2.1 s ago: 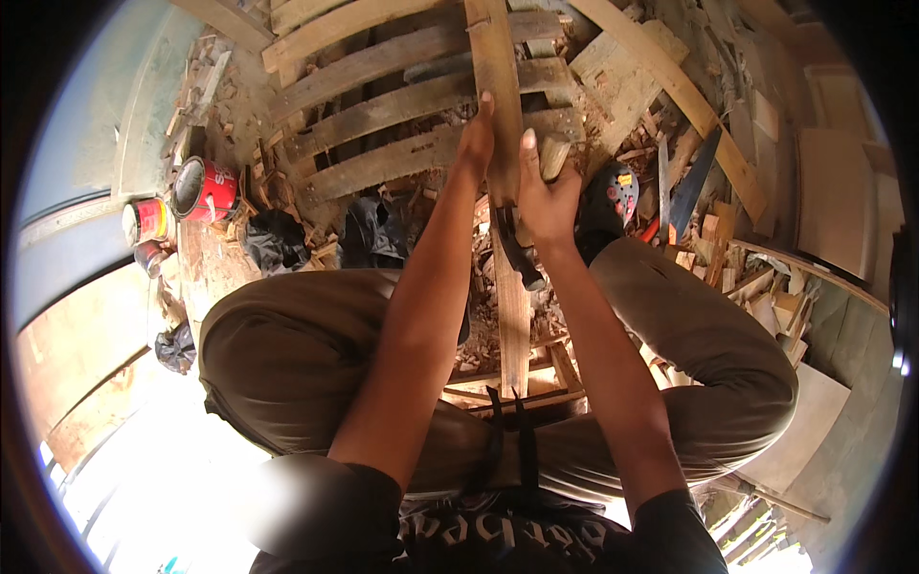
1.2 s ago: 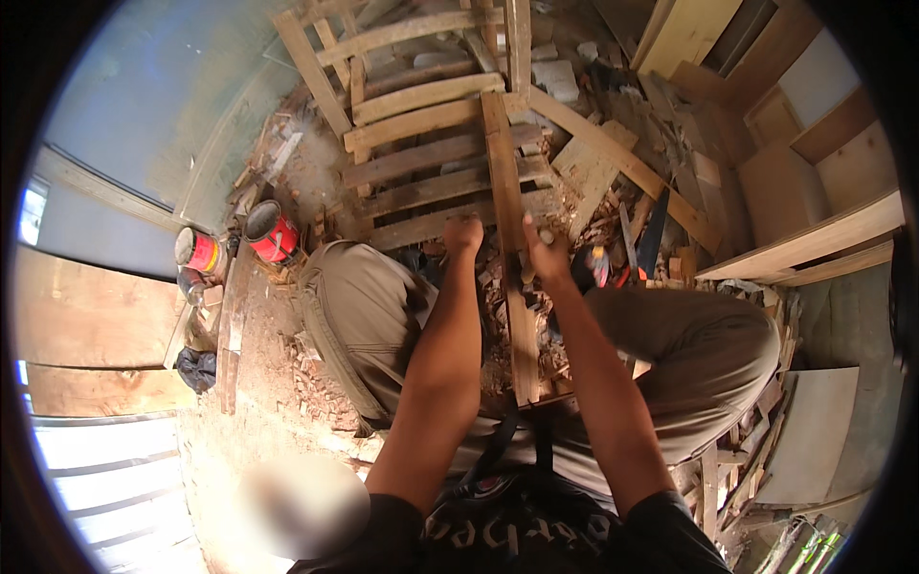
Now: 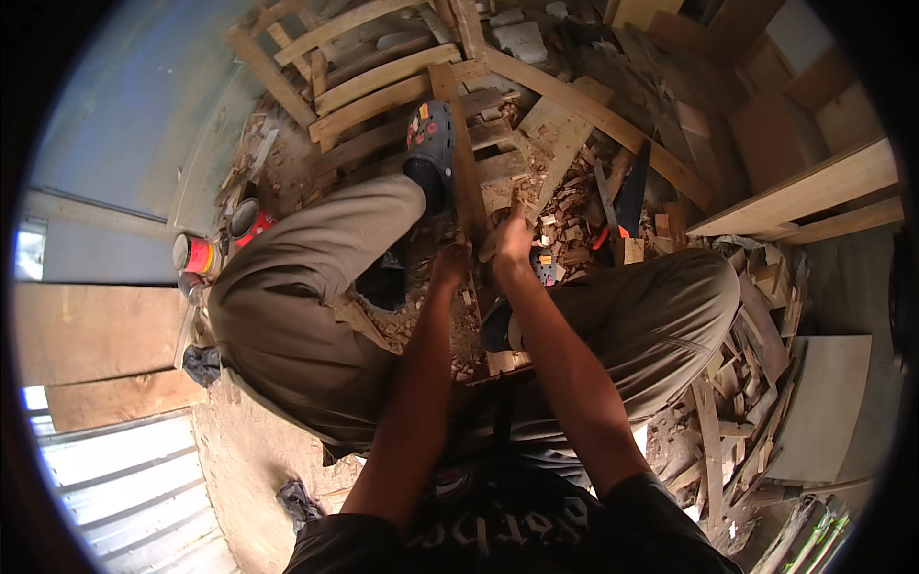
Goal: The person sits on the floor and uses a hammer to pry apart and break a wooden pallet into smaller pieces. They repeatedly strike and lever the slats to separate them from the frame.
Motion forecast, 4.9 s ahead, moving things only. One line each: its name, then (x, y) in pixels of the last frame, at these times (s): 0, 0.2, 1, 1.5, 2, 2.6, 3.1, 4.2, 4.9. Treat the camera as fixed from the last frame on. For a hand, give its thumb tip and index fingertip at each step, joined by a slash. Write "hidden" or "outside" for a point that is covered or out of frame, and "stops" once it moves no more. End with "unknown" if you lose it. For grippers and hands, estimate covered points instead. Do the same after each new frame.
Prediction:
claw hammer with wooden handle: (491, 244) (496, 247) (477, 257) (478, 240) (470, 232) (460, 221) (475, 238) (490, 259) (494, 224)
reddish wood strip: hidden hidden hidden (721, 400) (665, 389) hidden hidden hidden hidden
left hand: (473, 247)/(468, 247) (488, 245)/(483, 258) (474, 238)/(481, 236) (483, 221)/(496, 228) (467, 221)/(481, 221) (484, 220)/(476, 211) (485, 207)/(482, 214) (498, 280)/(506, 256) (490, 202)/(482, 195)
right hand: (519, 197)/(494, 216) (520, 207)/(496, 230) (493, 210)/(486, 224) (596, 110)/(573, 141) (639, 377)/(648, 375) (648, 340)/(652, 338) (719, 260)/(705, 263) (506, 296)/(500, 260) (624, 171)/(635, 171)

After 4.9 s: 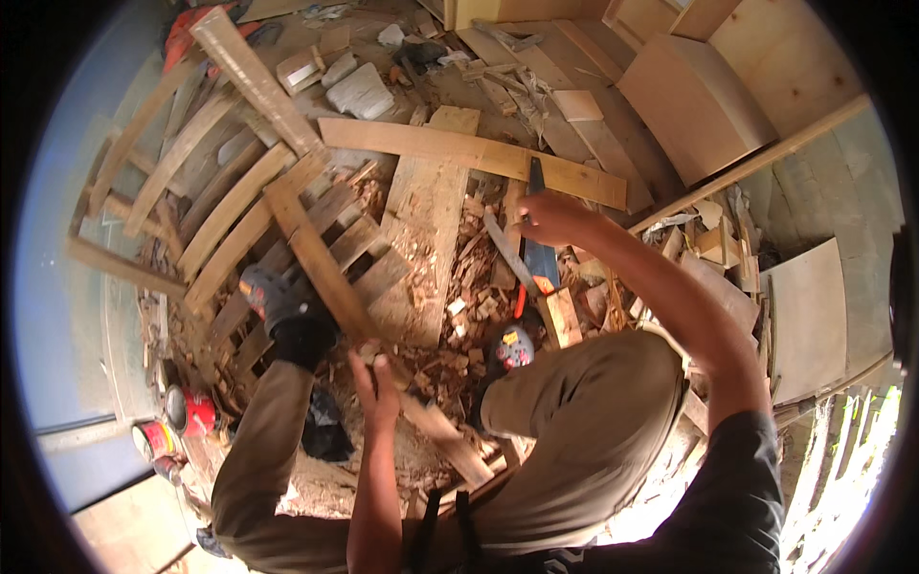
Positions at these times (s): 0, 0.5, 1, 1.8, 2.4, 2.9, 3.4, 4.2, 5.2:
claw hammer with wooden handle: (395, 373) (383, 373) (391, 372) (372, 362) (377, 353) (387, 353) (399, 349) (399, 387) (398, 378)
square plywood piece: (577, 105) (577, 105) (588, 98) (504, 388) (434, 388) (426, 396) (413, 404) stops
left hand: (380, 355)/(369, 341) (347, 320)/(351, 325) (356, 323)/(351, 323) (308, 317)/(339, 332) (311, 291)/(335, 314) (326, 309)/(370, 318) (328, 336)/(354, 333) (385, 293)/(373, 269) (417, 381)/(412, 379)
right hand: (518, 230)/(530, 219) (572, 141)/(576, 126) (594, 119)/(593, 114) (518, 342)/(515, 339) (434, 346)/(436, 337) (438, 343)/(440, 340) (343, 290)/(355, 311) (350, 365)/(371, 391) (356, 343)/(378, 364)

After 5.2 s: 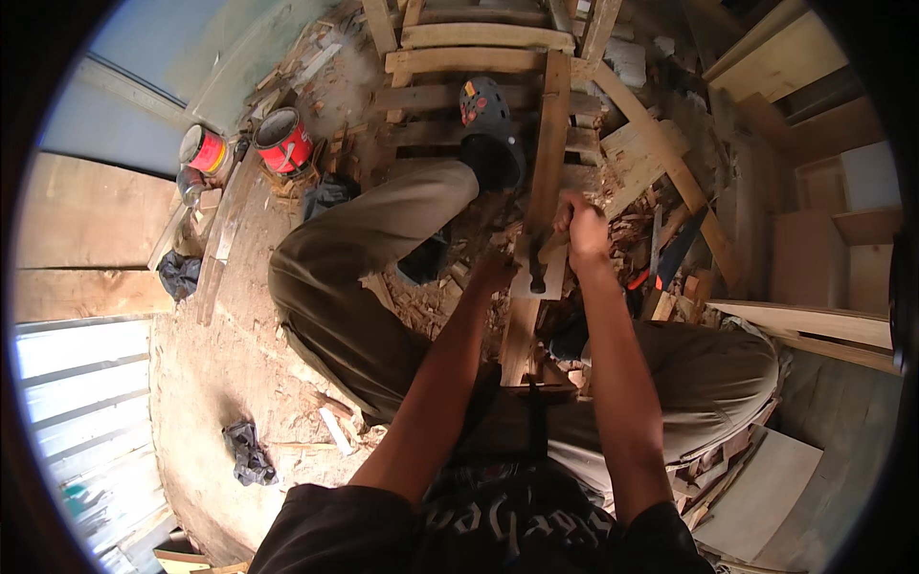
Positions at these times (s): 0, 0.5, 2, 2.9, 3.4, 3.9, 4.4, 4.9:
claw hammer with wooden handle: (547, 247) (552, 261) (551, 266) (560, 230) (558, 213) (557, 219) (559, 219) (551, 226)
reddish wood strip: hidden hidden (514, 273) (520, 267) (535, 271) (528, 268) hidden hidden
left hand: (519, 271)/(511, 269) (524, 267)/(519, 266) (493, 228)/(487, 225) (505, 252)/(502, 246) (524, 255)/(522, 250) (523, 255)/(528, 249) (531, 289)/(524, 246) (523, 278)/(519, 245)
right hand: (567, 191)/(573, 217) (572, 224)/(567, 254) (609, 226)/(585, 233) (583, 154)/(571, 170) (572, 140)/(561, 146) (575, 146)/(561, 149) (580, 148)/(567, 156) (568, 146)/(558, 161)

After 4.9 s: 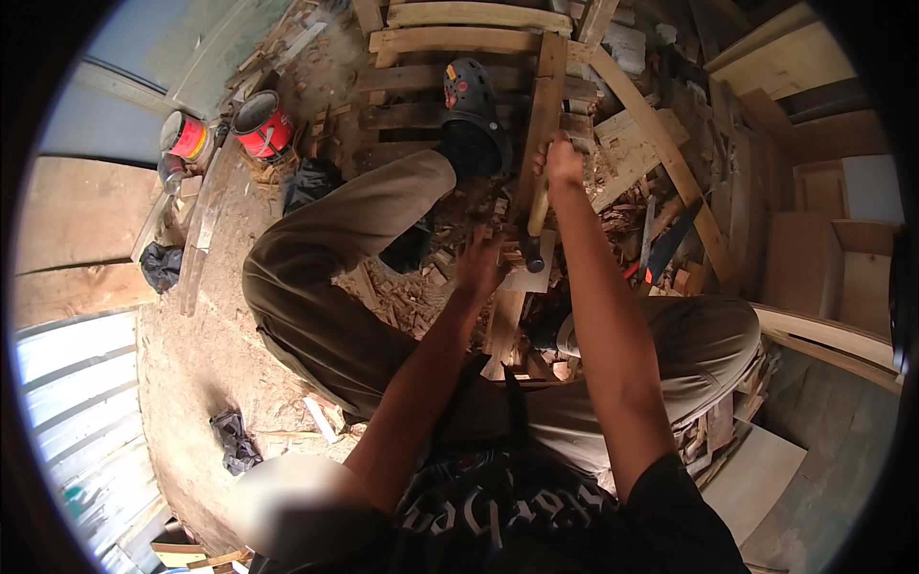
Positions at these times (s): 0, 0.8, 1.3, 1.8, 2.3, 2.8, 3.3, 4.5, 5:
claw hammer with wooden handle: (537, 212) (553, 232) (535, 221) (495, 220) (517, 226) (513, 242) hidden hidden hidden
long wooden plank: (527, 198) (527, 198) (527, 198) (476, 159) (532, 202) stops
left hand: (507, 266)/(504, 232) (525, 271)/(503, 228) (467, 186)/(471, 183) (469, 171)/(474, 170) (465, 163)/(496, 167) (465, 201)/(487, 215) (498, 180)/(514, 177) (536, 211)/(546, 212) (527, 231)/(523, 234)
right hand: (558, 130)/(546, 146) (584, 161)/(572, 177) (563, 152)/(549, 177) (511, 155)/(492, 183) (538, 156)/(518, 180) (538, 175)/(521, 197) (525, 174)/(513, 191) (566, 214)/(550, 233) (566, 207)/(544, 224)

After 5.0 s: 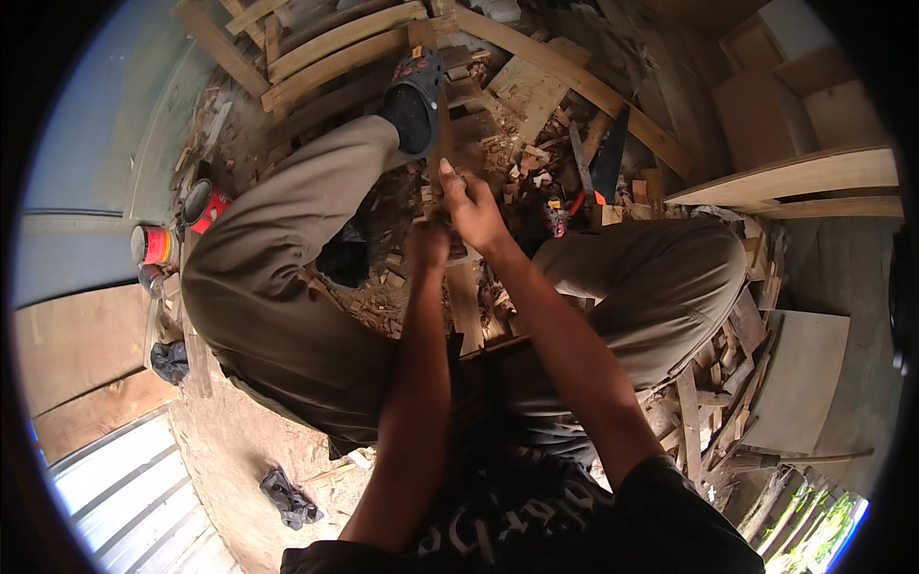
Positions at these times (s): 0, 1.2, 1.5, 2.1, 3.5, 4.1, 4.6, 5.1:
claw hammer with wooden handle: hidden (422, 180) (414, 178) (430, 175) (426, 185) (439, 180) (447, 225) (470, 231)
left hand: (444, 207)/(446, 212) (443, 167)/(432, 178) (435, 159)/(426, 172) (448, 134)/(438, 151) (445, 136)/(433, 156) (460, 171)/(458, 177) (461, 186)/(454, 180) (486, 190)/(483, 186)
right hand: (445, 167)/(440, 192) (488, 179)/(492, 155) (482, 187)/(490, 169) (457, 228)/(458, 233) (448, 229)/(449, 228) (429, 100)/(420, 131) (414, 137)/(421, 166) (457, 142)/(459, 161)

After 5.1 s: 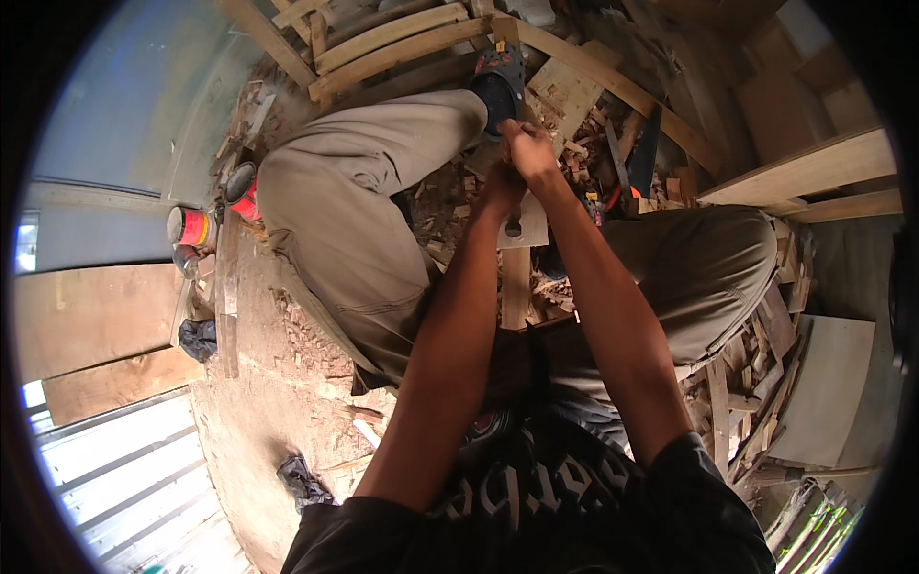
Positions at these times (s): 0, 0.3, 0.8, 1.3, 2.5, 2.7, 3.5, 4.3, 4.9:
claw hammer with wooden handle: (513, 212) (545, 191) (638, 133) (541, 161) (566, 210) (566, 216) (589, 196) (577, 188) (575, 193)
long wooden plank: (515, 265) (515, 265) (515, 265) (515, 265) (515, 265) (515, 265) (505, 175) (463, 156) (420, 113)
small wood block: hidden hidden (526, 202) (508, 223) hidden hidden hidden hidden hidden
left hand: (528, 174)/(525, 172) (520, 185)/(514, 186) (451, 68)/(452, 68) (510, 217)/(490, 214) (517, 226)/(514, 221) (486, 192)/(487, 192) (526, 225)/(502, 216) (444, 170)/(467, 179) (374, 123)/(459, 131)
right hand: (502, 124)/(503, 143) (502, 175)/(501, 189) (659, 80)/(662, 120) (562, 132)/(574, 160) (590, 163)/(609, 200) (562, 172)/(587, 205) (593, 143)/(601, 177) (582, 139)/(587, 175) (581, 146)/(581, 183)

